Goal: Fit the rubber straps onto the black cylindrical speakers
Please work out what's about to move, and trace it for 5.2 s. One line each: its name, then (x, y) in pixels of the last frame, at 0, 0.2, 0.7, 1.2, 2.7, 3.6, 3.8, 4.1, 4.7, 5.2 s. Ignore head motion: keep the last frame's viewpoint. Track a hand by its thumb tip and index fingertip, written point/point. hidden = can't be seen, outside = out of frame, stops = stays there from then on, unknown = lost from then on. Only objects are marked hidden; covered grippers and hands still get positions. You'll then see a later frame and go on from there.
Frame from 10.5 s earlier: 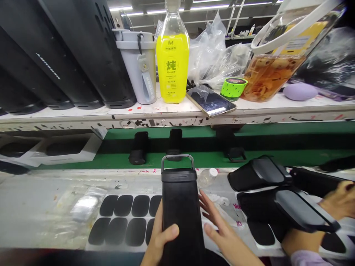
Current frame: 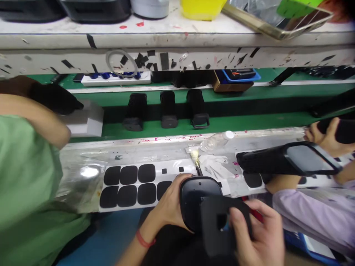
black cylindrical speaker with handle: (197, 201) (197, 200) (198, 197) (200, 196) (197, 193) stops
black rubber pad with square cutout: (225, 224) (210, 212) (208, 205) (208, 203) (205, 200) (204, 201) (204, 201) (205, 202) (207, 203) (204, 201)
left hand: (199, 231)/(192, 177) (201, 231)/(192, 178) (193, 238)/(191, 177) (190, 211)/(192, 176) (190, 208)/(190, 174) (190, 212)/(190, 176) (190, 211)/(190, 176) (190, 211)/(190, 175) (183, 204)/(189, 175) (191, 210)/(191, 175)
right hand: (227, 206)/(237, 203) (212, 198)/(223, 194) (212, 193)/(222, 189) (211, 194)/(221, 190) (209, 191)/(221, 187) stops

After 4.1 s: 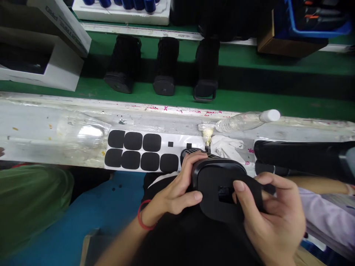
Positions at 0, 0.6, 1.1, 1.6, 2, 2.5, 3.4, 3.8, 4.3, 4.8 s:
black rubber pad with square cutout: (227, 194) (228, 194) (227, 193) (230, 194) (229, 193) (228, 191) (222, 190) (220, 185) (220, 189) (218, 188)
left hand: (205, 200)/(209, 157) (198, 192)/(208, 157) (207, 200)/(210, 157) (208, 197)/(212, 157) (209, 197)/(212, 156) (213, 207)/(212, 156) (214, 175)/(213, 157) (219, 178)/(212, 152) (219, 180)/(213, 158) (212, 222)/(209, 149)
right hand: (233, 183)/(253, 183) (233, 183)/(253, 182) (234, 183)/(255, 183) (236, 183)/(258, 182) (235, 183)/(259, 182) (235, 182)/(257, 183) (236, 164)/(225, 151) (228, 208)/(238, 150) (239, 177)/(229, 157) (229, 213)/(231, 152)

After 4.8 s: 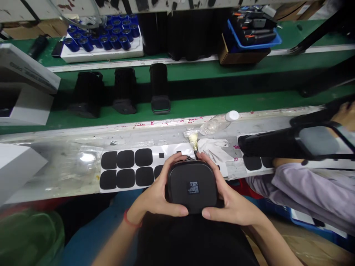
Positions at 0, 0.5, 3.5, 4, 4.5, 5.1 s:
black cylindrical speaker with handle: (192, 186) (191, 186) hidden hidden (268, 166) (200, 176)
left hand: (189, 219)/(182, 155) (164, 164)/(184, 160) unknown
right hand: (202, 208)/(202, 154) (212, 161)/(194, 157) unknown

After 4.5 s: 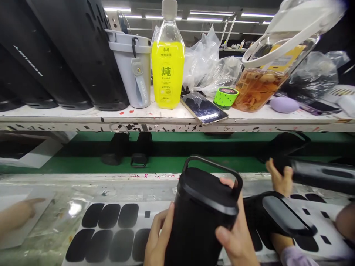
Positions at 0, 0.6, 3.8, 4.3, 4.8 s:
black cylindrical speaker with handle: (201, 225) (166, 235) hidden hidden (160, 241)
left hand: (177, 243)/(171, 203) (155, 203)/(170, 207) unknown
right hand: (218, 225)/(220, 181) (183, 239)/(181, 198) (163, 248)/(163, 237) unknown

